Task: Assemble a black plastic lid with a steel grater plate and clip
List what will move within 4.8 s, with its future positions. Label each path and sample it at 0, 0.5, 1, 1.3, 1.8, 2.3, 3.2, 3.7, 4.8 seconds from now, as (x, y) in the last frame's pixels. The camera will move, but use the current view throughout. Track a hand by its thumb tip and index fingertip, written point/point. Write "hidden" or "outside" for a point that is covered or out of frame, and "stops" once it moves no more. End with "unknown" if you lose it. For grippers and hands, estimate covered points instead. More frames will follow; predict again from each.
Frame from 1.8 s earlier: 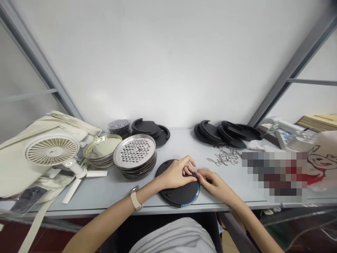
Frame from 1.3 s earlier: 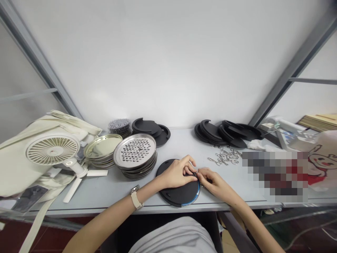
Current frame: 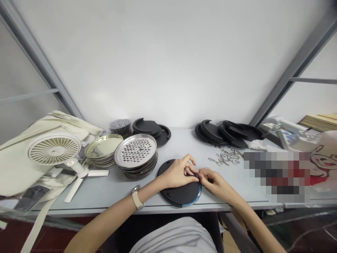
small metal clip: (197, 175) (197, 171) (197, 174) (196, 172) (194, 171) (195, 170) (193, 169) (194, 170) (196, 170)
left hand: (199, 182)/(196, 167) (197, 181)/(198, 168) (198, 183)/(198, 169) (196, 180)/(197, 167) (194, 176)/(194, 164) stops

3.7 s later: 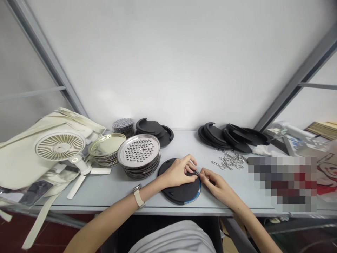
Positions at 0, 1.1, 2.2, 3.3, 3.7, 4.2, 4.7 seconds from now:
right hand: (199, 174)/(206, 184) (201, 173)/(207, 182) (199, 172)/(204, 183) (199, 174)/(205, 184) (201, 172)/(204, 183) (201, 173)/(204, 182) (203, 172)/(203, 176)

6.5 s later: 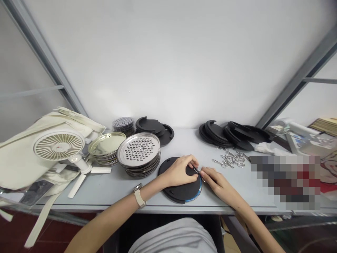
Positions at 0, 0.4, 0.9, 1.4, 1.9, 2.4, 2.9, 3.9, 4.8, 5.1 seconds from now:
left hand: (196, 176)/(198, 167) (196, 177)/(197, 165) (195, 177)/(196, 164) (196, 177)/(196, 165) (196, 177)/(196, 164) (197, 177)/(196, 165) (197, 178)/(196, 165) (197, 179)/(194, 157) (197, 177)/(195, 158) (197, 179)/(197, 160)

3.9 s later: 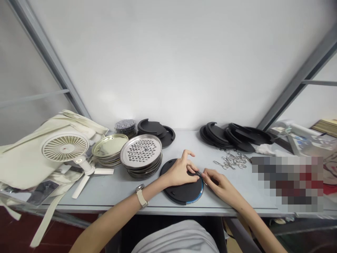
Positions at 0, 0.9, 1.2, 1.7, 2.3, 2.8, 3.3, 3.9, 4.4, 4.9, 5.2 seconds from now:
left hand: (199, 180)/(196, 159) (199, 178)/(196, 160) (199, 180)/(198, 161) (201, 181)/(201, 168) (199, 180)/(200, 168) (200, 181)/(198, 167) (200, 181)/(198, 167) (198, 172)/(200, 170) (195, 168)/(196, 166) stops
right hand: (202, 174)/(209, 184) (202, 174)/(210, 184) (203, 172)/(208, 182) (201, 175)/(208, 185) (202, 175)/(208, 184) (202, 175)/(208, 184) (202, 174)/(209, 184) (200, 172)/(204, 183) (201, 172)/(206, 182) (202, 173)/(201, 175) (202, 174)/(204, 181)

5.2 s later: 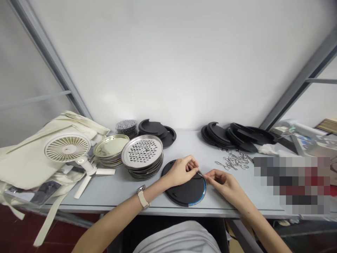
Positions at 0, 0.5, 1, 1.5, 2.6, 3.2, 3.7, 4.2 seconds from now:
left hand: (198, 170)/(198, 168) (201, 183)/(204, 171) (199, 180)/(204, 174) (200, 180)/(204, 174) (200, 180)/(206, 176) (201, 180)/(205, 175) (201, 179)/(205, 178) (201, 172)/(202, 172)
right hand: (203, 175)/(205, 181) (202, 174)/(206, 182) (202, 175)/(208, 184) (204, 175)/(206, 183) (206, 183)/(209, 184) stops

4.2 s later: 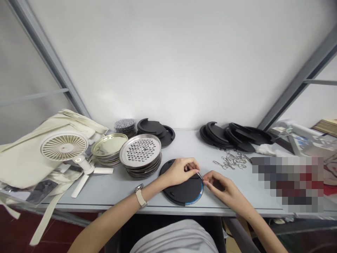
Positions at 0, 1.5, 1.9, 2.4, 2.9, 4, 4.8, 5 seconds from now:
left hand: (199, 171)/(201, 171) (202, 180)/(200, 176) (202, 180)/(201, 174) (203, 181)/(201, 173) (202, 181)/(201, 173) (197, 171)/(198, 172) (202, 182)/(202, 173) (201, 180)/(201, 176)

